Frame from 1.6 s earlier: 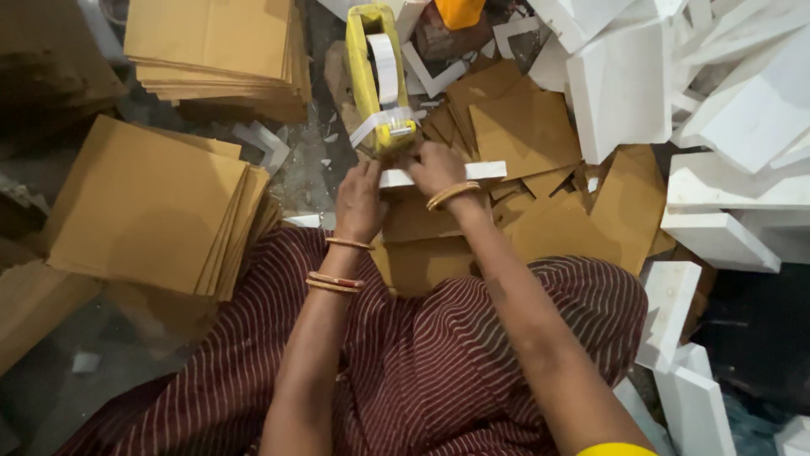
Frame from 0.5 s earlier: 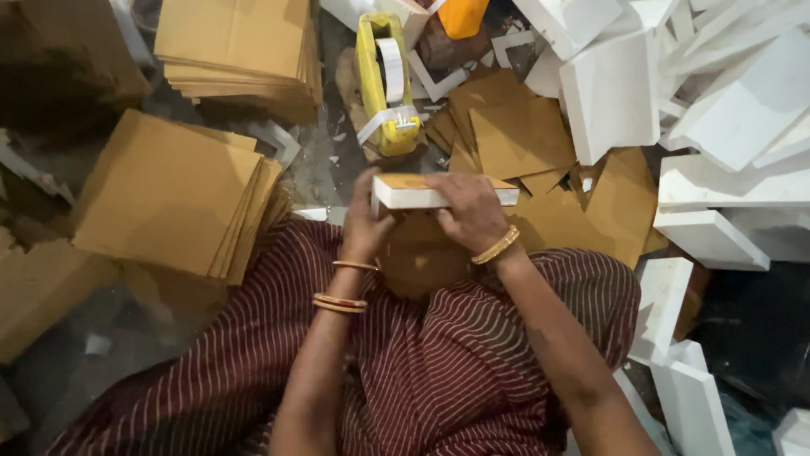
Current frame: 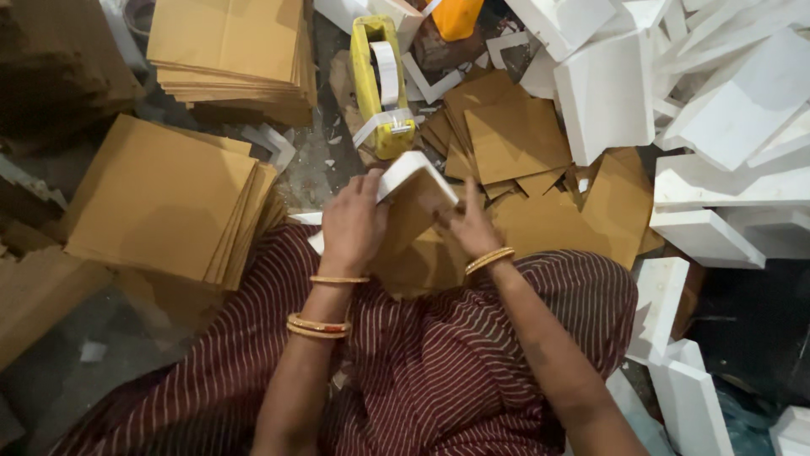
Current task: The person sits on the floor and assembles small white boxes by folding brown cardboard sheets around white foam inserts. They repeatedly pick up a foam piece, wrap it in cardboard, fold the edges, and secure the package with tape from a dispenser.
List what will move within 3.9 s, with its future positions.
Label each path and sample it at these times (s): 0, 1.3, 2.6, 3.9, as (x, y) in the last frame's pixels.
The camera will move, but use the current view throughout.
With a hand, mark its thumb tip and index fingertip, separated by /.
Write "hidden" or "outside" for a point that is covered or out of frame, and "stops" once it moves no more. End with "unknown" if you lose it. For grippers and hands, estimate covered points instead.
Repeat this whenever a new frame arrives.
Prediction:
cardboard-wrapped foam corner: (399, 209) (389, 210) (391, 221) (443, 190)
left hand: (381, 203)/(377, 172) (386, 198)/(390, 169) (404, 210)/(407, 186) (393, 188)/(390, 160)
right hand: (445, 214)/(467, 183) (428, 196)/(433, 192) (424, 212)/(423, 183) (412, 202)/(409, 198)

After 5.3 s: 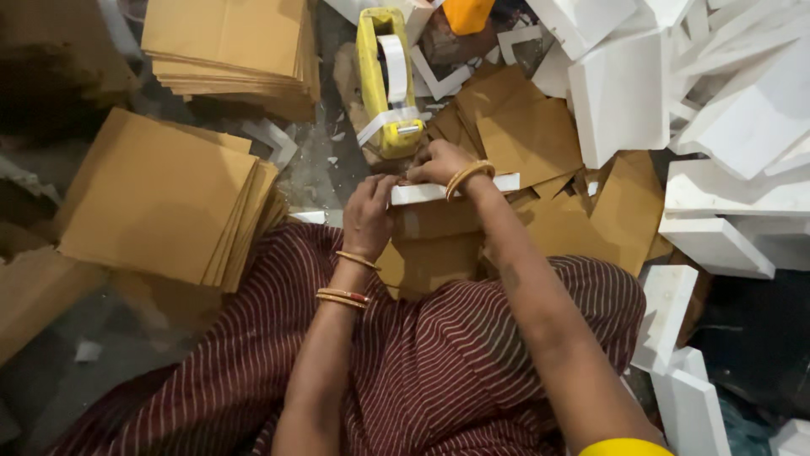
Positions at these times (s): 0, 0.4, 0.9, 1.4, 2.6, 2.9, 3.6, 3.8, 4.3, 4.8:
cardboard-wrapped foam corner: (445, 206) (443, 206) (450, 194) (363, 136) hidden hidden hidden hidden hidden hidden
white L-shaped foam piece: hidden hidden hidden outside outside (447, 98) (478, 280) (482, 282) (445, 264) (416, 238)
larger brown cardboard sheet: (430, 263) (430, 263) (430, 263) (430, 263) (430, 263) (430, 263) (434, 231) (437, 231) (432, 203) (430, 194)
left hand: (384, 198)/(394, 177) (387, 206)/(396, 180) (395, 201)/(362, 163) (412, 224)/(407, 213) (412, 215)/(417, 195) (401, 226)/(413, 195) (399, 226)/(412, 187) (411, 212)/(425, 181) (366, 200)/(374, 157) (418, 223)/(390, 193)
right hand: (411, 178)/(417, 172) (442, 165)/(455, 153) (505, 197)/(491, 164) (463, 188)/(465, 161) outside (489, 190)/(501, 173) (499, 229)/(477, 208) (535, 272)/(496, 246) (485, 256)/(465, 230) (421, 220)/(418, 190)

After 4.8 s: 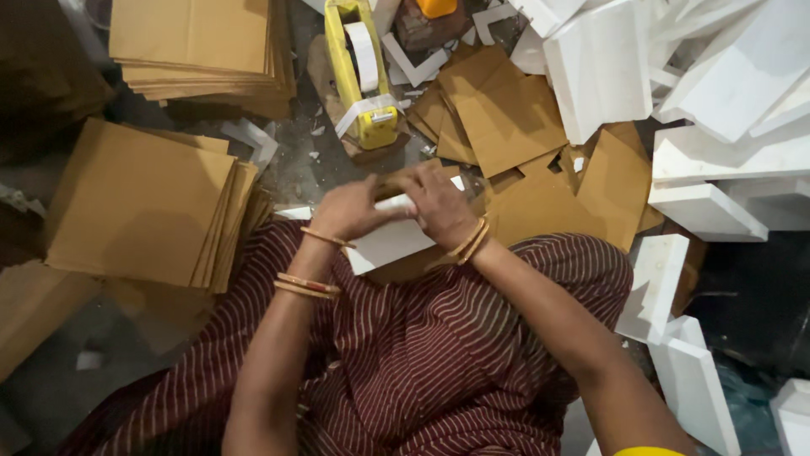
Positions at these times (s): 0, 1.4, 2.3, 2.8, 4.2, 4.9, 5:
white L-shaped foam piece: (395, 231) (382, 205) (396, 187) (390, 197) (377, 180) (368, 184) (366, 183)
larger brown cardboard sheet: (399, 184) (380, 173) (399, 175) (397, 174) hidden hidden hidden
smaller brown cardboard sheet: (510, 127) (510, 127) (502, 122) (499, 139) (388, 217) (379, 219) (377, 218)
left hand: (403, 217)/(374, 189) (361, 197)/(345, 174) (369, 199)/(363, 176) (376, 199)/(365, 177) (361, 190)/(362, 173) (350, 194)/(349, 178) (349, 193)/(349, 175)
right hand: (406, 213)/(400, 183) (403, 190)/(408, 161) (509, 131)/(502, 92) (521, 111)/(514, 98) (408, 192)/(386, 151) (407, 200)/(422, 157) (404, 201)/(424, 155)

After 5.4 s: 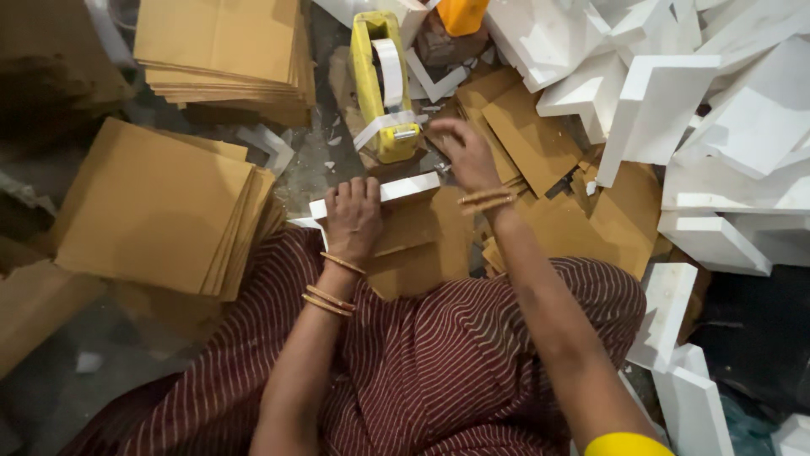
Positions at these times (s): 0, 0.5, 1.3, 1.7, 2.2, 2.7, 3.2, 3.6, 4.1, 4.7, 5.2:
white L-shaped foam piece: (386, 191) (382, 185) (385, 184) (389, 192) (405, 224) (394, 191) (425, 177) (441, 166) (443, 165) (459, 162) (442, 184)
smaller brown cardboard sheet: (399, 225) (393, 223) (397, 219) (399, 225) (415, 254) (407, 225) (428, 215) (450, 201) (458, 199) (434, 213) (436, 220)
left hand: (371, 198)/(370, 183) (367, 193)/(367, 177) (370, 201)/(372, 182) (373, 199)/(378, 183) (392, 225)/(397, 207) (353, 210)/(367, 182) (375, 206)/(369, 180) (382, 192)/(379, 170) (408, 185)/(390, 160) (388, 200)/(389, 167) (393, 210)/(387, 190)
right hand: (445, 139)/(433, 129) (419, 193)/(416, 196) (438, 183)/(436, 161) (417, 163)/(411, 159) (443, 199)/(444, 192) (452, 193)/(448, 169) (399, 117)/(404, 122) (414, 205)/(409, 203) (409, 196)/(407, 201) (401, 156)/(414, 161) (403, 182)/(414, 169)

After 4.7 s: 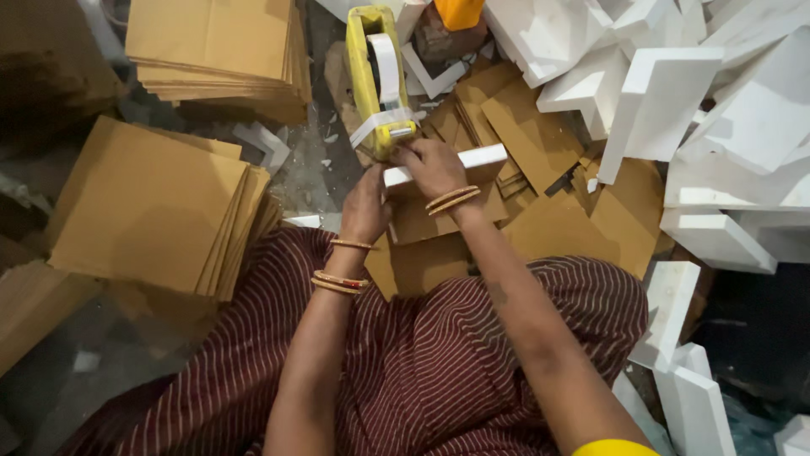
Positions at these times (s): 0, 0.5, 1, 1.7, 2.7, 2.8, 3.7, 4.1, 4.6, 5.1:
white L-shaped foam piece: (456, 161) (439, 183) (429, 192) (413, 147) (377, 182) (377, 179) (378, 184) (401, 229) (397, 209) (416, 178)
smaller brown cardboard sheet: (430, 213) (433, 219) (434, 224) (412, 202) (387, 216) (386, 214) (393, 217) (401, 251) (401, 240) (421, 212)
left hand: (385, 200)/(385, 167) (390, 210)/(383, 190) (388, 216)/(381, 197) (365, 204)/(365, 168) (366, 201)/(367, 178) (369, 202)/(368, 175) (372, 206)/(375, 171) (396, 229)/(405, 215) (389, 217)/(396, 192) (382, 203)/(382, 175)
right hand: (397, 156)/(411, 160) (400, 182)/(411, 168) (407, 181)/(418, 158) (446, 207)/(453, 186) (417, 198)/(413, 198) (412, 205)/(407, 203) (406, 161)/(409, 168) (431, 200)/(427, 199) (432, 223)/(421, 192) (411, 115)/(415, 111)

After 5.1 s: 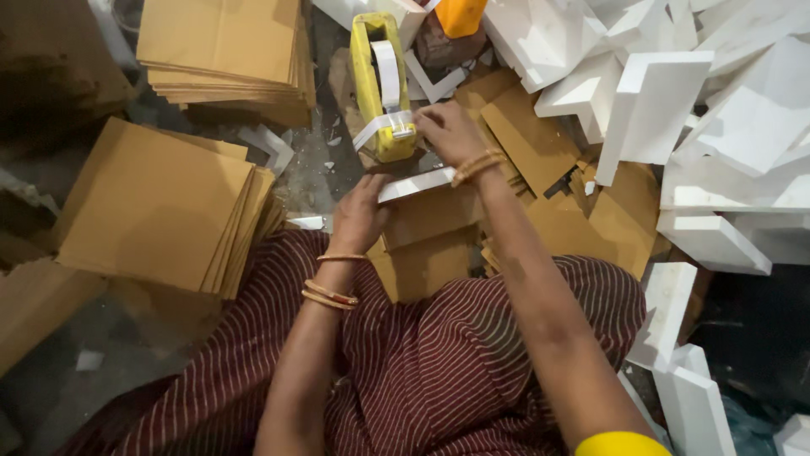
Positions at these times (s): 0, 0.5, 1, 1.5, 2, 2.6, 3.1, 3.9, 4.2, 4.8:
white L-shaped foam piece: (424, 182) (449, 171) (451, 168) (465, 162) (449, 187) (445, 188) (441, 223) (450, 239) (478, 142) hidden
larger brown cardboard sheet: hidden hidden hidden hidden hidden hidden (442, 204) (451, 214) (535, 82) hidden
smaller brown cardboard sheet: (428, 215) (461, 205) (465, 202) (440, 212) (437, 224) (433, 227) (438, 253) (446, 269) (500, 159) hidden
left hand: (390, 207)/(390, 179) (401, 192)/(396, 165) (409, 191)/(396, 164) (395, 198)/(399, 165) (395, 216)/(390, 195) (391, 218)/(388, 200) (403, 245)/(394, 221) (395, 210)/(392, 207) (380, 221)/(378, 220) (388, 239)/(378, 219)
right hand: (419, 120)/(423, 117) (415, 206)/(412, 205) (412, 199)/(410, 196) (409, 165)/(420, 160) (401, 183)/(405, 178) (414, 180)/(419, 163) (451, 241)/(438, 202) (475, 235)/(451, 208) (509, 174)/(522, 167) (466, 171)/(499, 137)

